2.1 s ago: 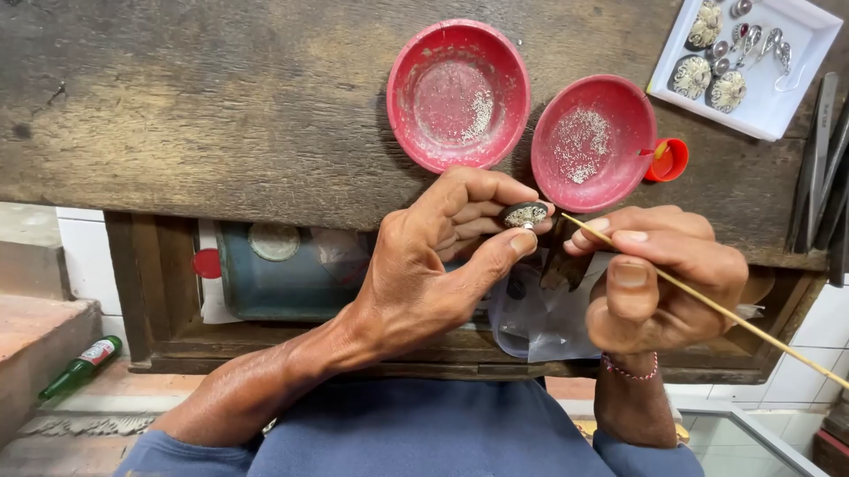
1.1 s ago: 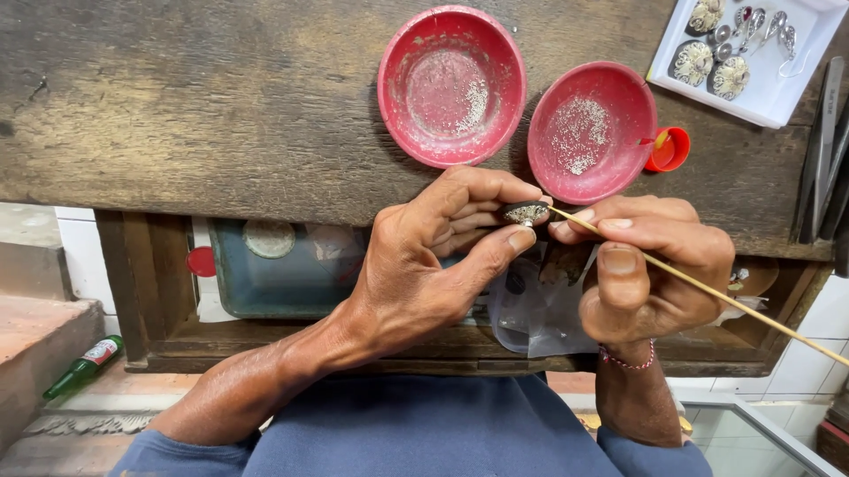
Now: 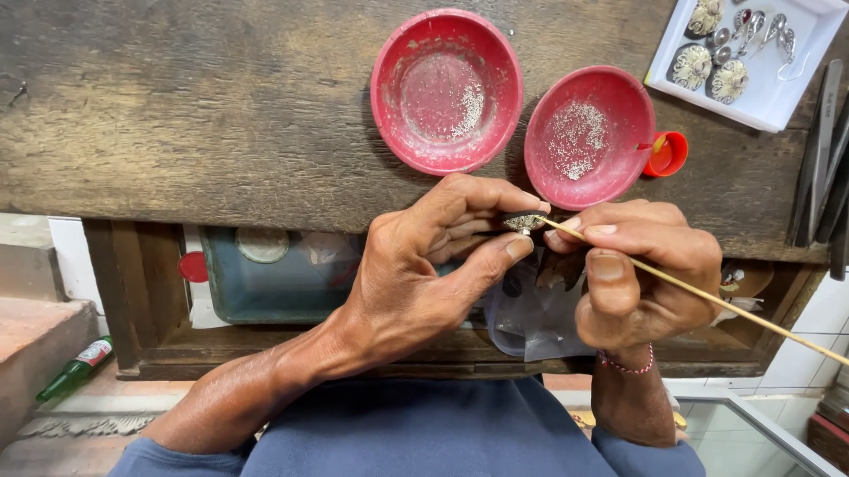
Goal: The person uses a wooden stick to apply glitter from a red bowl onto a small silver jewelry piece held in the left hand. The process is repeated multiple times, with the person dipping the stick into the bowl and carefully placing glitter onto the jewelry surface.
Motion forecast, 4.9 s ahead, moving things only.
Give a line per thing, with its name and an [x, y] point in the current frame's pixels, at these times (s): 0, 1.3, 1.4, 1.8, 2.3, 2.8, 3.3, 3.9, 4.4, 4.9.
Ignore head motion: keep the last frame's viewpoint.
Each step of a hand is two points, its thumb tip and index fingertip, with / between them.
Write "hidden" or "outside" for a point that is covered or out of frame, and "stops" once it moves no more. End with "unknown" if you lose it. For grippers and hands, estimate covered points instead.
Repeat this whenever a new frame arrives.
long thin wooden stick: [700, 293] [752, 240] [744, 235] [723, 231] [718, 228] [716, 226] [715, 224] [745, 232] [706, 257] [704, 255]
right hand: [610, 243]/[607, 233] [684, 192]/[667, 193] [674, 189]/[660, 191] [654, 191]/[646, 191] [651, 190]/[643, 187] [648, 188]/[639, 187] [648, 187]/[644, 185] [672, 198]/[667, 198] [638, 224]/[620, 218] [622, 226]/[609, 224]

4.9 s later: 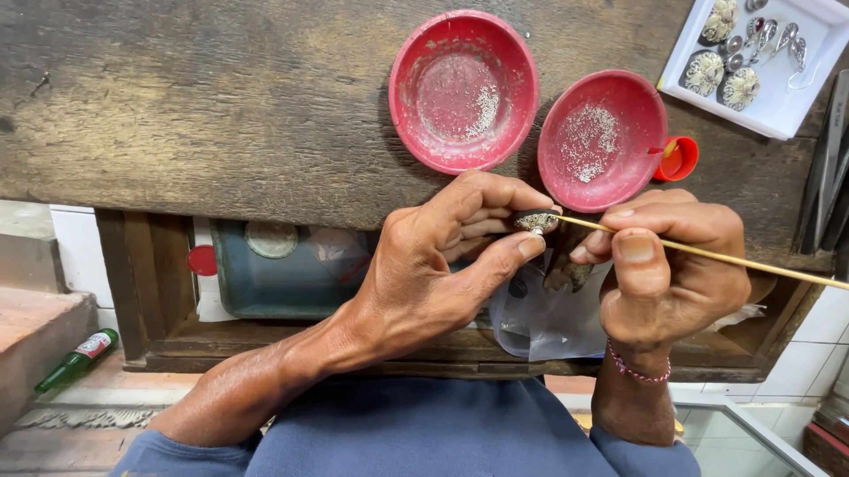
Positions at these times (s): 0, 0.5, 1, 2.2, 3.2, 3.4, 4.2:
long thin wooden stick: [714, 254] [710, 253] [717, 261] outside [836, 222] [827, 223] [718, 288]
right hand: [632, 225]/[619, 223] [631, 222]/[614, 223] [645, 227]/[629, 225] [797, 181]/[776, 183] [750, 165]/[738, 170] [760, 171]/[756, 178] [643, 249]/[636, 233]

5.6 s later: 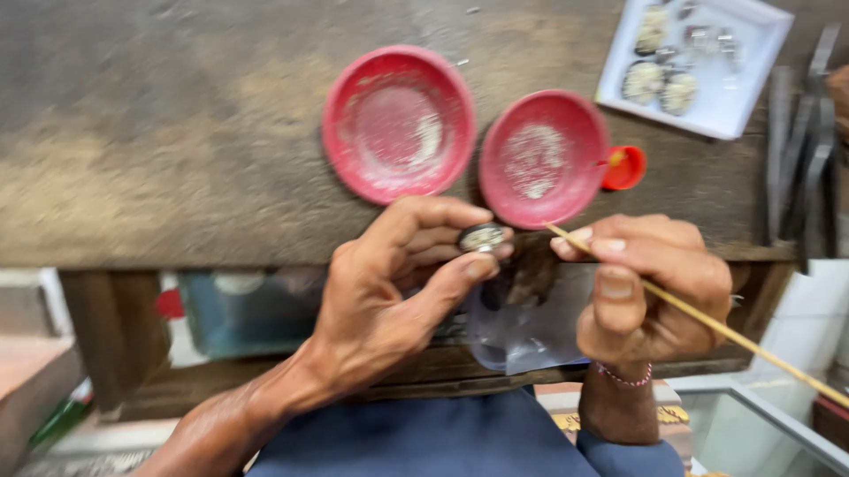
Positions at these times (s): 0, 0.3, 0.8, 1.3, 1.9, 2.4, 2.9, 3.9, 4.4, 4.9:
long thin wooden stick: [700, 317] [785, 233] [775, 229] [772, 232] [672, 263] [658, 263] [657, 250] [688, 226] [681, 226] [679, 227]
left hand: [487, 269]/[479, 219] [485, 267]/[480, 224] [488, 267]/[482, 225] [486, 268]/[484, 225] [484, 272]/[490, 224] [482, 271]/[493, 225] [483, 273]/[496, 226] [483, 265]/[485, 222] stops
right hand: [616, 262]/[608, 244] [715, 186]/[707, 183] [686, 175]/[677, 182] [705, 183]/[698, 181] [617, 246]/[606, 236] [592, 245]/[577, 237] [594, 233]/[578, 232] [633, 191]/[620, 201] [625, 193]/[614, 200] [619, 196]/[612, 201]

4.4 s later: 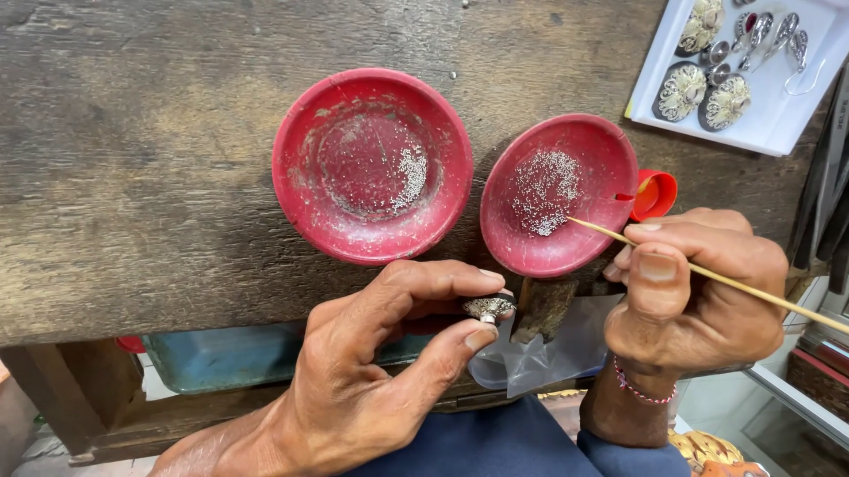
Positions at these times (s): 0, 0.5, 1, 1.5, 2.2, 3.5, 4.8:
long thin wooden stick: [719, 277] [717, 279] [715, 278] [721, 340] [697, 346] [689, 345] [732, 285]
right hand: [653, 233]/[637, 231] [647, 237]/[635, 233] [647, 239]/[632, 230] [670, 318]/[646, 292] [622, 309]/[605, 296] [615, 322]/[595, 294] [668, 240]/[650, 235]

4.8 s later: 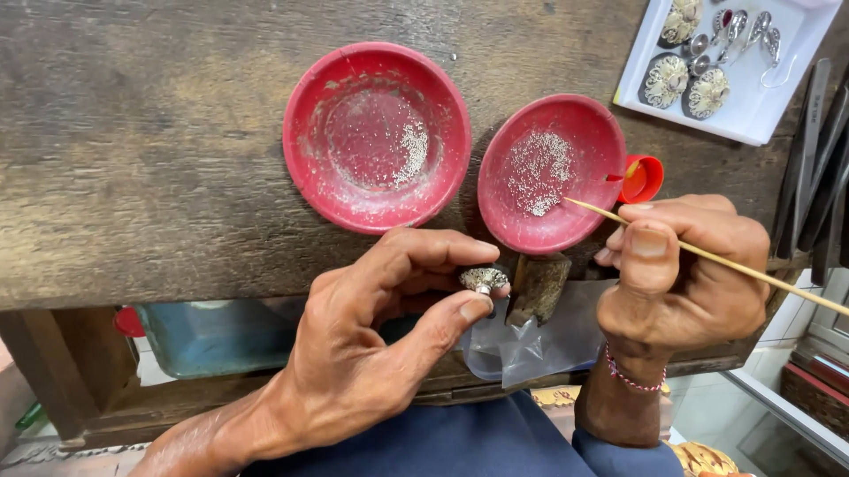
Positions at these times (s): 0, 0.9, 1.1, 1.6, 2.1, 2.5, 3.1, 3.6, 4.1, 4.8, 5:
long thin wooden stick: [716, 258] [704, 255] [704, 253] [702, 254] [726, 316] [682, 348] [671, 340] [673, 340] [671, 339] [686, 336] [686, 333]
right hand: [655, 216]/[639, 216] [638, 211]/[625, 214] [641, 214]/[628, 217] [640, 214]/[628, 214] [664, 286]/[638, 255] [612, 318]/[591, 281] [600, 309]/[584, 282] [600, 307]/[584, 284] [599, 311]/[589, 286] [608, 301]/[595, 276] [610, 295]/[596, 273]

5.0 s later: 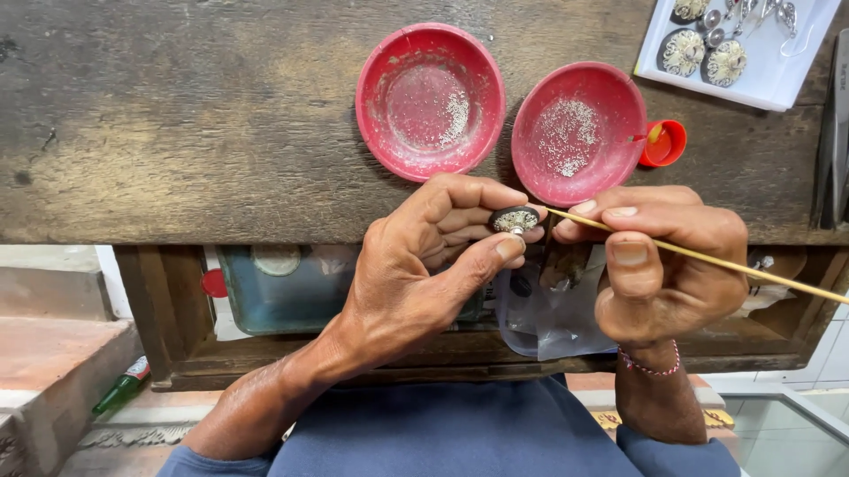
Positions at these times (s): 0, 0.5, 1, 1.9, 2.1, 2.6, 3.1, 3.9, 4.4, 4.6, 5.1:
long thin wooden stick: [703, 257] [703, 256] [696, 244] outside [846, 218] [823, 213] [820, 212] [696, 254] [694, 252] [692, 249] [692, 243]
right hand: [630, 227]/[618, 215] [622, 227]/[613, 215] [616, 220]/[607, 212] [775, 170]/[763, 164] [761, 160]/[759, 164] [731, 151]/[723, 162] [730, 152]/[723, 160] [630, 230]/[615, 218] [618, 228]/[609, 218] [616, 223]/[613, 219] [616, 218]/[605, 220]

